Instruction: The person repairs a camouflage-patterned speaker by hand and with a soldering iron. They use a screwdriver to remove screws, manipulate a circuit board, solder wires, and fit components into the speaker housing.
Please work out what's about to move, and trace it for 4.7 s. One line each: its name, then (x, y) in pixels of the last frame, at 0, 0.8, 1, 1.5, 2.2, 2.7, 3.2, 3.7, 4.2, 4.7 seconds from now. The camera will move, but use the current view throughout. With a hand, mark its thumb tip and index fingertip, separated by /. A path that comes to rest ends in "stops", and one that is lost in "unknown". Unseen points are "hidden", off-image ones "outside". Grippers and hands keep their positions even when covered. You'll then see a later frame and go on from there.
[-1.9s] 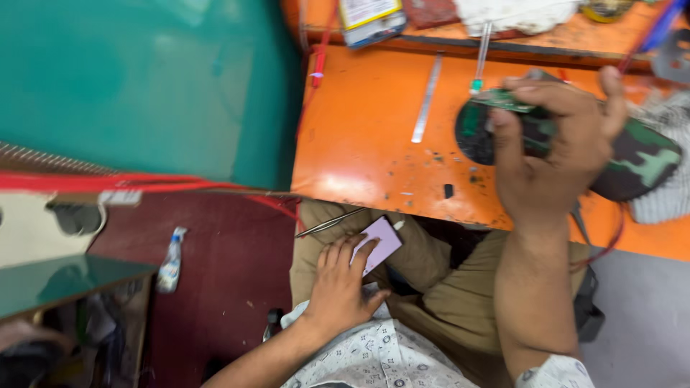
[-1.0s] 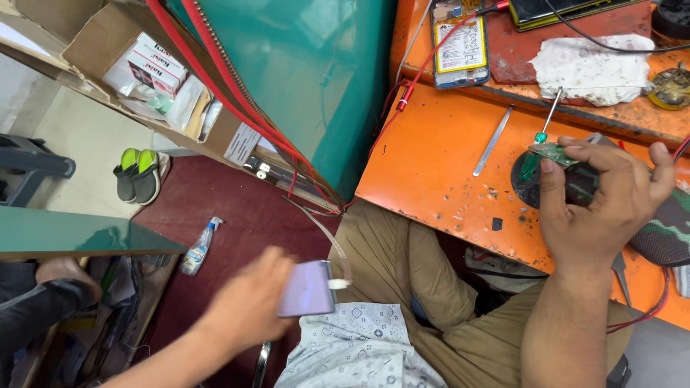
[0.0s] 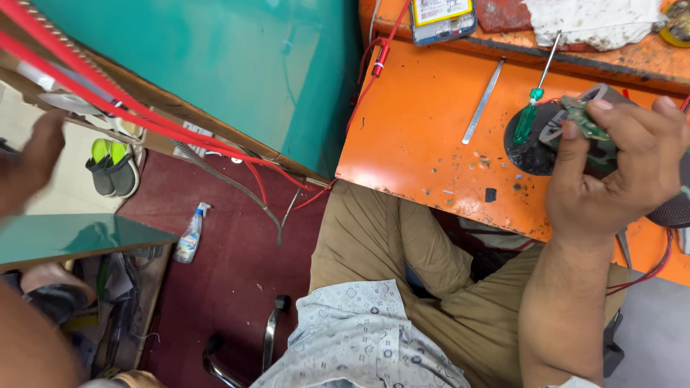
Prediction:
green circuit board: (583, 119) (576, 153) (574, 154) (572, 150) (560, 155) (566, 156) (588, 168) (577, 162) (551, 167) (541, 173)
camouflage cylindrical speaker: (636, 156) (668, 173) (666, 173) (649, 171) (659, 185) (659, 182) (675, 184) (662, 174) (650, 173) (641, 170)
red multi-head charging cable: (253, 172) (263, 221) (268, 253) (380, 329) (363, 346) (453, 334) (473, 238) (459, 232) (462, 222) (447, 220)
left hand: (73, 113)/(46, 77) (328, 211)/(328, 222) (314, 246)/(321, 243) (287, 327)/(275, 356) (321, 291)/(316, 281) (421, 257)/(426, 228) (515, 154)/(521, 146) (511, 162)/(528, 151) (518, 170)/(519, 165) (505, 178)/(508, 181)
right hand: (572, 137)/(586, 118) (552, 155)/(623, 133) (552, 156)/(612, 137) (557, 154)/(584, 138) (542, 163)/(582, 148) (547, 178)/(592, 149) (575, 178)/(607, 157) (571, 178)/(596, 148) (558, 180)/(574, 174) (538, 177)/(552, 185)

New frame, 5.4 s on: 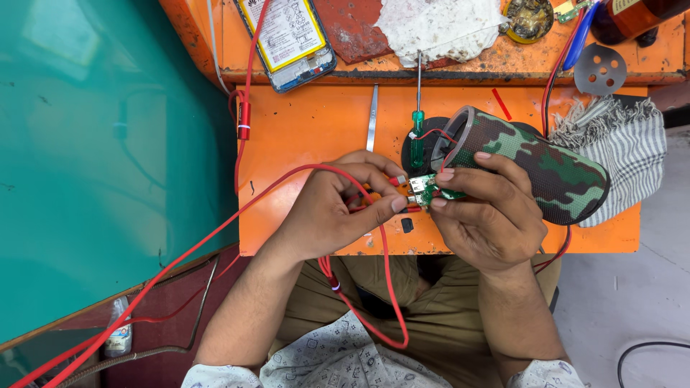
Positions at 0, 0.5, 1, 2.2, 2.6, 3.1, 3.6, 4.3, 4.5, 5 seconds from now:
camouflage cylindrical speaker: (527, 167) (525, 165) (525, 166) (528, 166) (528, 163) (527, 161) (554, 165) (570, 185) (571, 186) (577, 192)
red multi-head charging cable: (332, 282) (339, 266) (341, 270) (336, 279) (339, 279) (338, 279) (335, 272) (337, 276) stops
left hand: (401, 205)/(399, 202) (388, 207)/(387, 194) (397, 217)/(397, 204) (391, 235)/(390, 226) (392, 235)/(384, 224) (394, 218)/(378, 219) (381, 194)/(371, 186) (374, 193)/(365, 180) stops
right hand: (429, 190)/(444, 205) (440, 182)/(437, 188) (433, 191)/(433, 199) (423, 199)/(421, 204) (429, 188)/(442, 197) (428, 195)/(465, 196) (445, 168)/(453, 161) (462, 172)/(463, 163) (471, 171)/(462, 159) (451, 190)/(461, 162)

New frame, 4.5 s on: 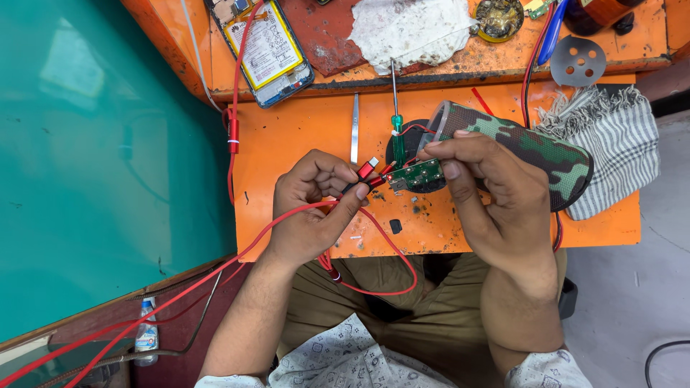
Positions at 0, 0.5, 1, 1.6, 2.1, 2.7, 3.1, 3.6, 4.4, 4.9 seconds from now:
green circuit board: (415, 175) (417, 178) (422, 174) (426, 207) (419, 215) (417, 213) (415, 214) (415, 216) (425, 219) (399, 220)
camouflage cylindrical speaker: (513, 155) (519, 160) (587, 193) (567, 241) (567, 241) (567, 241) (567, 241) (567, 241) (567, 241) (503, 178)
red multi-head charging cable: (332, 273) (332, 273) (330, 277) (347, 273) (353, 329) (348, 369) (359, 364) (356, 290) (361, 301) (349, 310)
left hand: (361, 191)/(351, 179) (363, 193)/(351, 181) (365, 181)/(354, 159) (350, 266)/(335, 206) (298, 350)/(331, 345) outside/(293, 383) (360, 239)/(348, 208) (384, 226)/(383, 212) (390, 226)/(383, 219) (390, 236)/(382, 236)
right hand: (447, 160)/(436, 148) (431, 180)/(435, 151) (437, 183)/(440, 158) (453, 203)/(448, 193) (442, 210)/(441, 202) (435, 208)/(434, 201) (433, 207)/(432, 200) (432, 209)/(431, 199) (422, 239)/(429, 207) (416, 227)/(416, 224)

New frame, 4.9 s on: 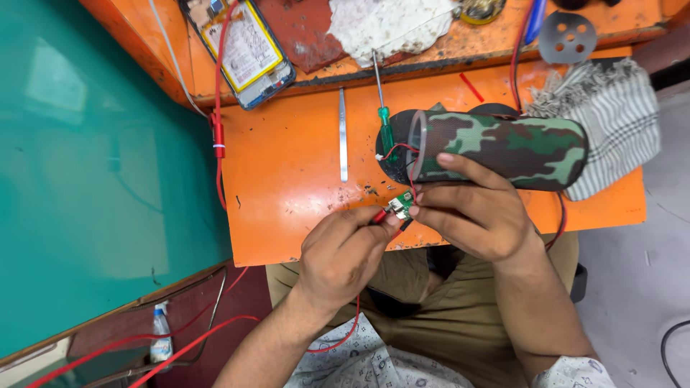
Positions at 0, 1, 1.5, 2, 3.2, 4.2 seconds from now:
green circuit board: (402, 205) (413, 220) (410, 222) (402, 202) (429, 220) (415, 206)
camouflage cylindrical speaker: (500, 151) (469, 139) (463, 143) (464, 127) (535, 188) (532, 172)
red multi-head charging cable: (357, 300) (376, 244) (372, 238) (357, 210) (271, 305) (271, 305)
left hand: (394, 223)/(385, 222) (399, 244)/(386, 227) (392, 243)/(385, 230) (390, 234)/(376, 211) (386, 329)/(378, 307) (404, 221)/(418, 217)
right hand: (420, 211)/(419, 208) (422, 224)/(435, 247) (418, 225)/(426, 234) (415, 220)/(407, 213) (428, 222)/(445, 220) (435, 211)/(447, 222)

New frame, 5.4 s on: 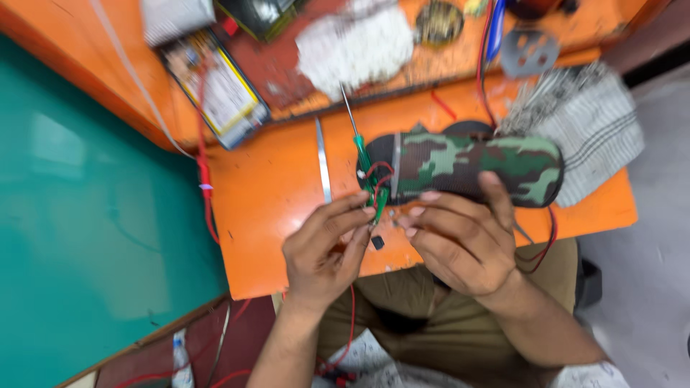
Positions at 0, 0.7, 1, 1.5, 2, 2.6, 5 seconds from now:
green circuit board: (378, 203) (343, 261) (348, 265) (347, 247) (268, 326) (251, 286) hidden
camouflage cylindrical speaker: (477, 169) (465, 246) (465, 246) (466, 215) (360, 180) (311, 25) (286, 43)
left hand: (368, 224)/(369, 212) (362, 221)/(362, 214) (370, 207)/(370, 196) (369, 211)/(371, 203) (320, 260)/(308, 269) (318, 195)/(316, 190) (340, 102)/(235, 50)
right hand: (408, 220)/(412, 229) (420, 242)/(479, 214) outside (453, 250)/(452, 165) (391, 212)/(307, 160) (321, 60)/(268, 37) unknown

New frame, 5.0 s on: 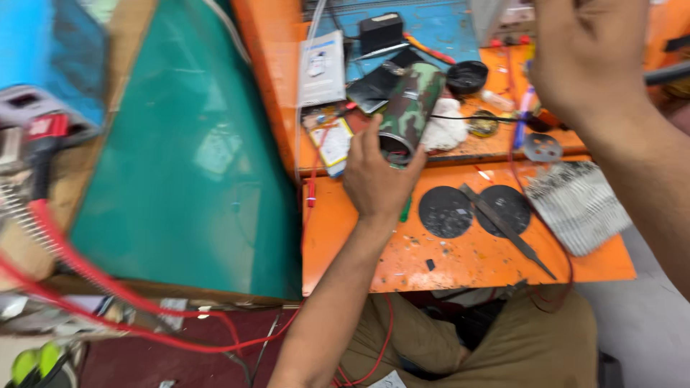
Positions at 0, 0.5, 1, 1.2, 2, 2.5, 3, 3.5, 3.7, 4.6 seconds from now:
green circuit board: hidden (441, 206) (441, 206) (441, 206) (426, 196) (438, 164) (426, 170) (414, 177) (416, 175) (420, 183)
camouflage cylindrical speaker: (410, 111) (401, 139) (435, 160) (427, 146) (409, 127) stops
yellow-handled soldering iron: hidden hidden hidden hidden (564, 186) (530, 147) (522, 148) (570, 200) (539, 235) (484, 254)
left hand: (423, 148)/(379, 116) (401, 189)/(357, 153) (430, 206)/(394, 165) (427, 188)/(391, 151) (419, 214)/(392, 198) (424, 177)/(403, 169) (404, 199)/(384, 181) (397, 210)/(383, 194) (390, 206)/(390, 193) (403, 222)/(402, 219)

